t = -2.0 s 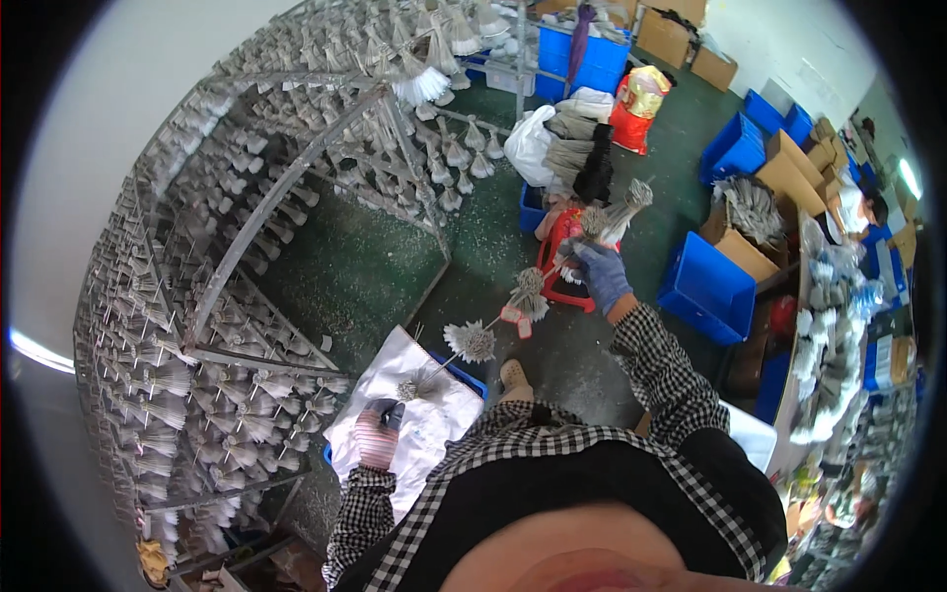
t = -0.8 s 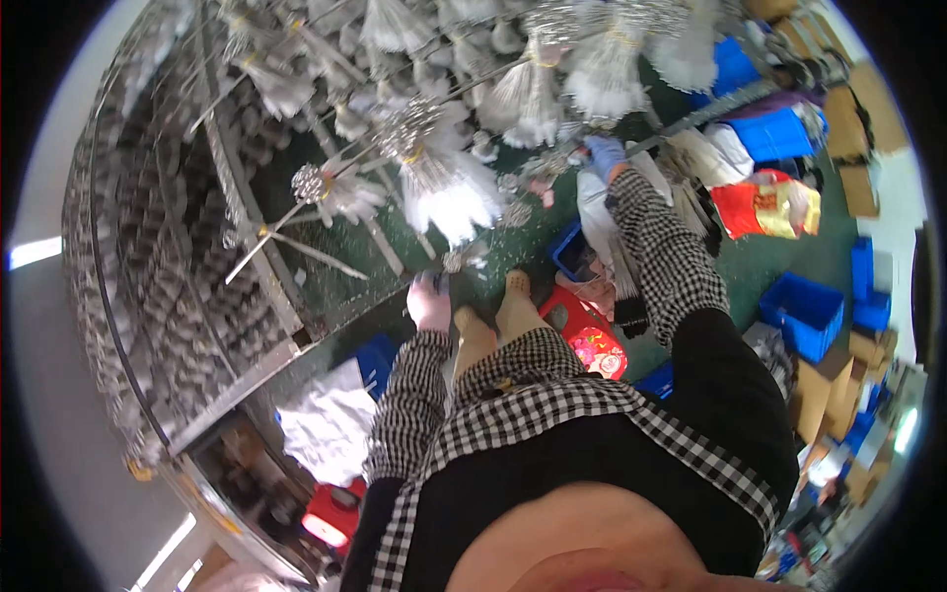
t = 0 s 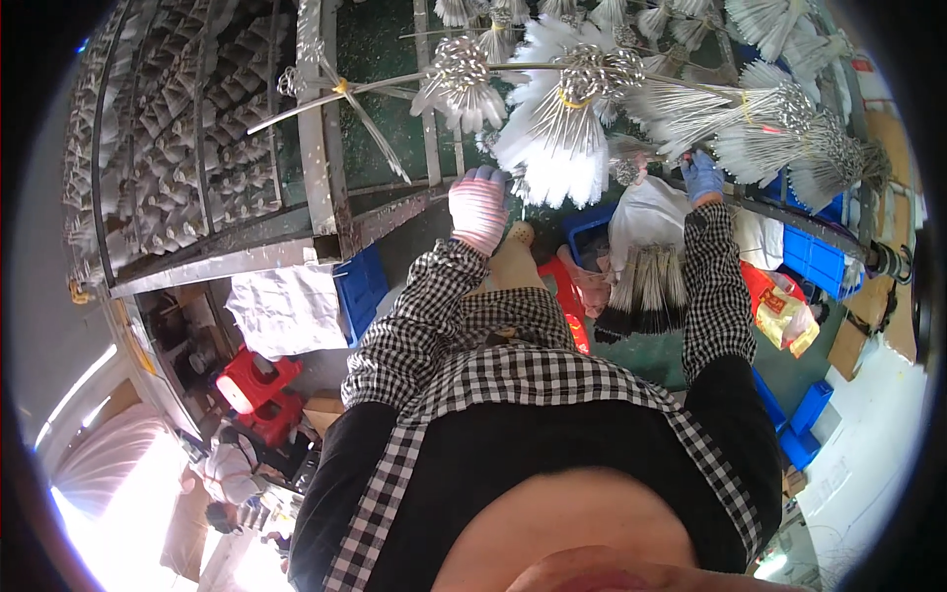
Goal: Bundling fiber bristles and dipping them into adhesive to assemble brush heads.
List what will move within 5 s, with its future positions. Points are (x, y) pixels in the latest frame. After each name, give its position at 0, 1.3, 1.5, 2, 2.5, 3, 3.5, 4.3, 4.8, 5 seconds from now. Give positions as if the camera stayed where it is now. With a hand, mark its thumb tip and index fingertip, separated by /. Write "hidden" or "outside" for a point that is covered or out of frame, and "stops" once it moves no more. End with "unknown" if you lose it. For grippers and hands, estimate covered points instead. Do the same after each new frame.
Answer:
slim bundle of white-tipped wire brushes: hidden hidden hidden hidden (492, 528) (492, 528) (502, 516) (486, 566) (494, 558) (502, 543)
left hand: (504, 188)/(501, 177) (450, 143)/(441, 133) (449, 151)/(445, 136) (475, 234)/(484, 226) (517, 237)/(524, 235) (445, 320)/(451, 317) (413, 369)/(418, 362) (482, 515)/(497, 502) (484, 558)/(509, 554) (488, 540)/(500, 543)
right hand: (686, 154)/(689, 149) (644, 152)/(641, 148) (604, 217)/(601, 210) (539, 333)/(540, 330) (444, 406)/(446, 400) (481, 507)/(483, 505) (490, 493)/(481, 491) (478, 536)/(481, 530) (464, 488)/(475, 486) (477, 475)/(490, 476)

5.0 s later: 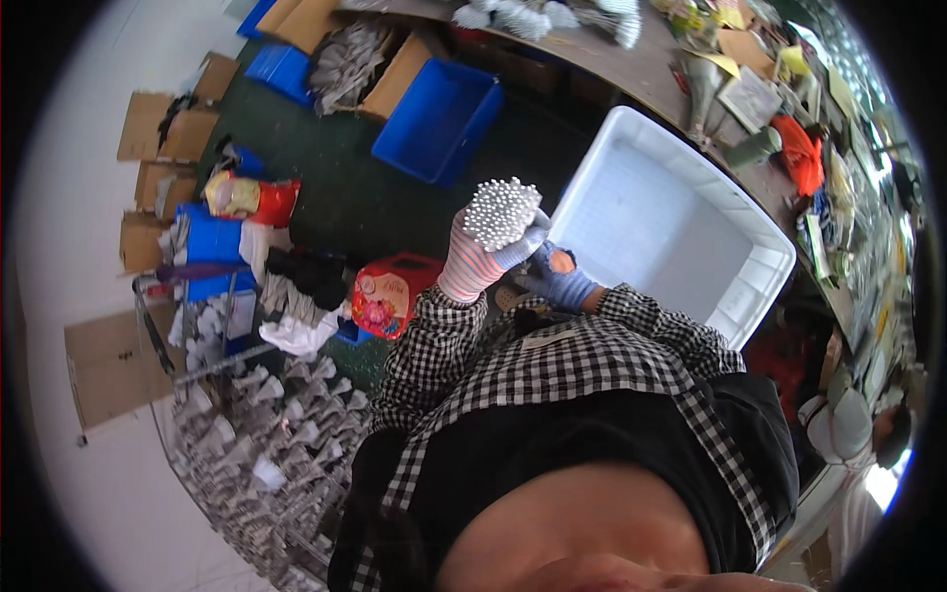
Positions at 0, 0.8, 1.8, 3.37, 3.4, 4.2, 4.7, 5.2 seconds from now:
slim bundle of white-tipped wire brushes: (505, 225) (380, 281) (271, 232) (251, 202) (254, 203) (281, 208) (271, 201) (261, 212)
stained white cloth sack: (260, 244) (260, 244) (260, 244) (260, 244) (260, 244) (280, 239) (246, 214) (243, 217)
left hand: (540, 237)/(536, 204) (439, 274)/(428, 250) (328, 229)/(318, 213) (262, 244)/(270, 249) (266, 244)/(274, 249) (281, 275)/(286, 280) (244, 189)/(243, 193) (256, 236)/(252, 242)
right hand: (520, 281)/(522, 253) (446, 266)/(442, 244) (340, 192)/(337, 186) (264, 189)/(278, 184) (266, 189)/(281, 184) (271, 195)/(278, 192) (267, 194)/(276, 189) (261, 198)/(266, 194)

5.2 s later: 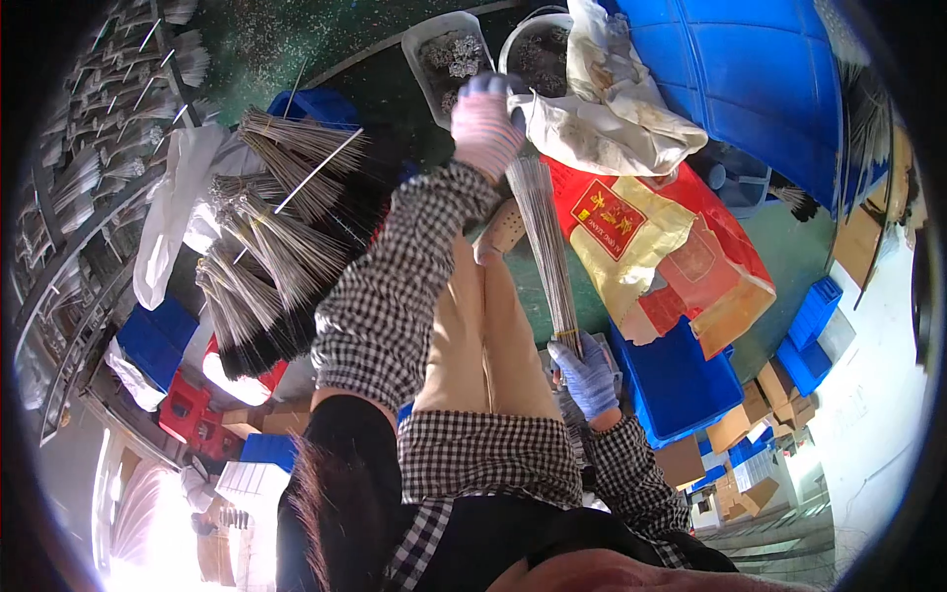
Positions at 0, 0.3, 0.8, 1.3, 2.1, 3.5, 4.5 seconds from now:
slim bundle of white-tipped wire brushes: (549, 255) (548, 240) (535, 176) (468, 59) (481, 42) (503, 79) (465, 35)
left hand: (522, 109)/(514, 78) (496, 90)/(491, 43) (494, 99)/(491, 79) (496, 100)/(503, 76) (514, 83)/(503, 65) (459, 31)/(461, 23) (475, 71)/(464, 45)
right hand: (551, 346)/(554, 345) (557, 343)/(559, 342) (561, 283)/(564, 287) (500, 94)/(514, 115) (535, 64)/(557, 72) (540, 109)/(544, 116) (476, 56)/(489, 60)

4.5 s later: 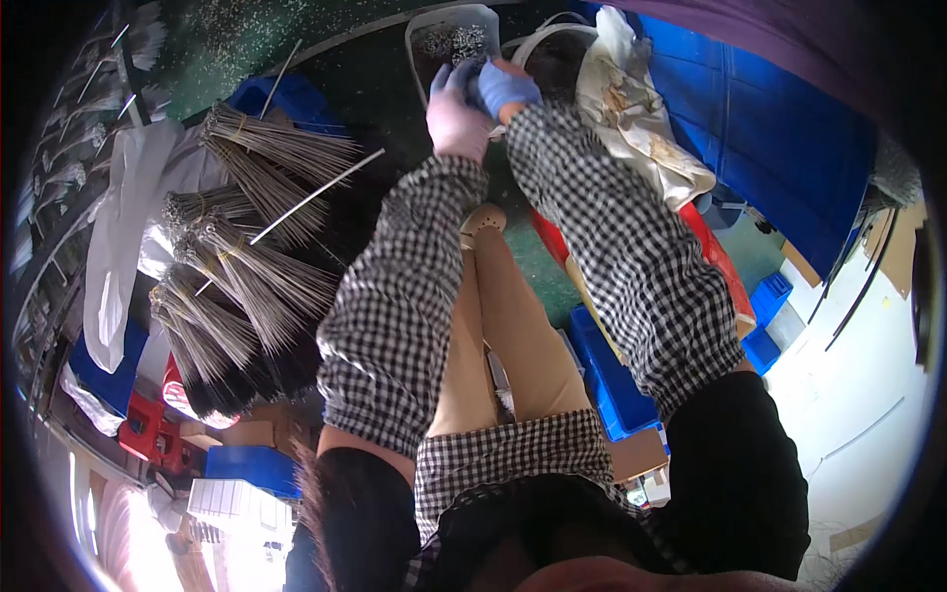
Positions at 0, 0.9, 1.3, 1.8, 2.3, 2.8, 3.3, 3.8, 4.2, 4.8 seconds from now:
thick bundle of white-tipped wire brushes: hidden hidden hidden hidden (329, 517) (329, 517) (329, 517) (331, 515) (335, 557) outside
left hand: (475, 94)/(466, 65) (483, 280)/(480, 258) (418, 439)/(412, 429) (446, 467)/(438, 454) (445, 499)/(442, 490) (386, 516)/(388, 510) (385, 524)/(385, 519) (373, 538)/(371, 532) (344, 574)/(334, 557) outside
right hand: (471, 73)/(480, 76) (497, 76)/(526, 62) (525, 334)/(528, 316) (433, 387)/(428, 368) (328, 511)/(321, 500) (317, 542)/(314, 537) (327, 543)/(323, 540) (321, 514)/(316, 510) (336, 564)/(333, 554) outside

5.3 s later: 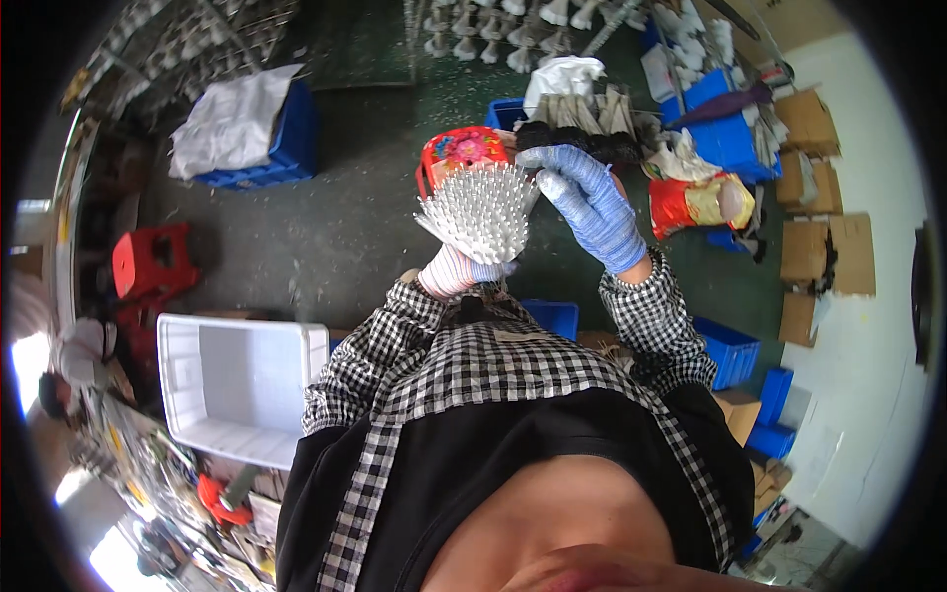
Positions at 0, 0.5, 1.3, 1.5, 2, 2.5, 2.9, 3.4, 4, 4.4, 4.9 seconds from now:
thick bundle of white-tipped wire brushes: (482, 222) (589, 178) (724, 163) (722, 165) (733, 212) (700, 223) (705, 206) (690, 179) (686, 177) (691, 172) (688, 160)
left hand: (514, 271)/(514, 225) (604, 226)/(617, 189) (751, 187)/(747, 175) (744, 180)/(739, 183) (722, 185)/(712, 177) (688, 167)/(685, 166) (668, 157)/(665, 155) (657, 160)/(658, 163) (647, 157)/(644, 154) (657, 154)/(657, 158) (658, 159)/(658, 161)
right hand: (545, 176)/(531, 162) (677, 136)/(667, 117) (787, 172)/(779, 156) (751, 192)/(754, 176) (747, 197)/(738, 211) (720, 207)/(711, 219) (720, 190)/(712, 199) (709, 178)/(705, 182) (698, 176)/(694, 180) (704, 173)/(701, 175) (699, 161)/(695, 166)

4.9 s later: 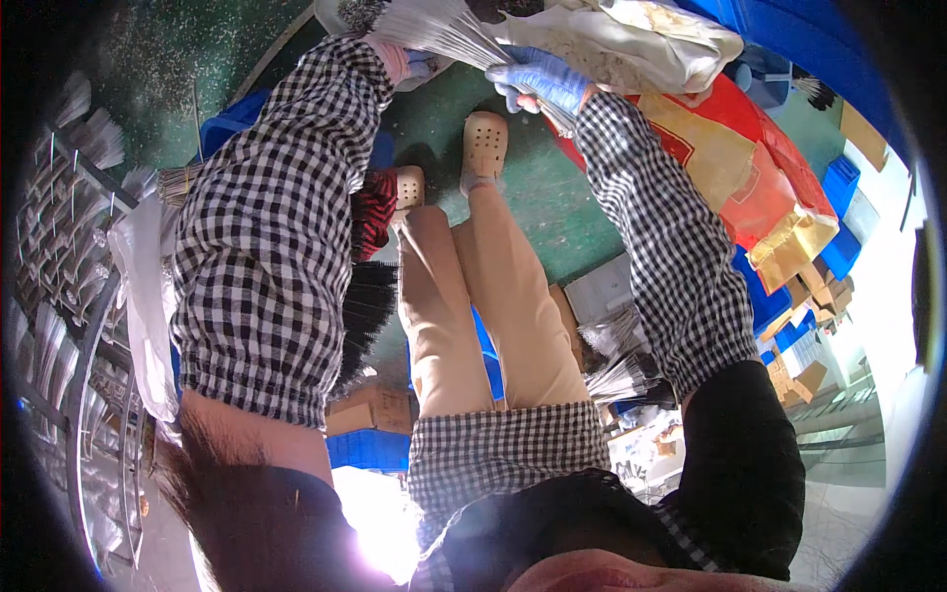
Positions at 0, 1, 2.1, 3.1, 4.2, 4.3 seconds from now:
thick bundle of white-tipped wire brushes: (473, 44) (490, 33) hidden hidden hidden hidden
left hand: (402, 82)/(414, 64) (393, 87)/(406, 52) (442, 3)/outside (486, 12)/outside (494, 2)/outside (493, 3)/outside
right hand: (489, 74)/(488, 77) (511, 65)/(524, 40) (411, 58)/(440, 38) (407, 9)/(419, 6) stops

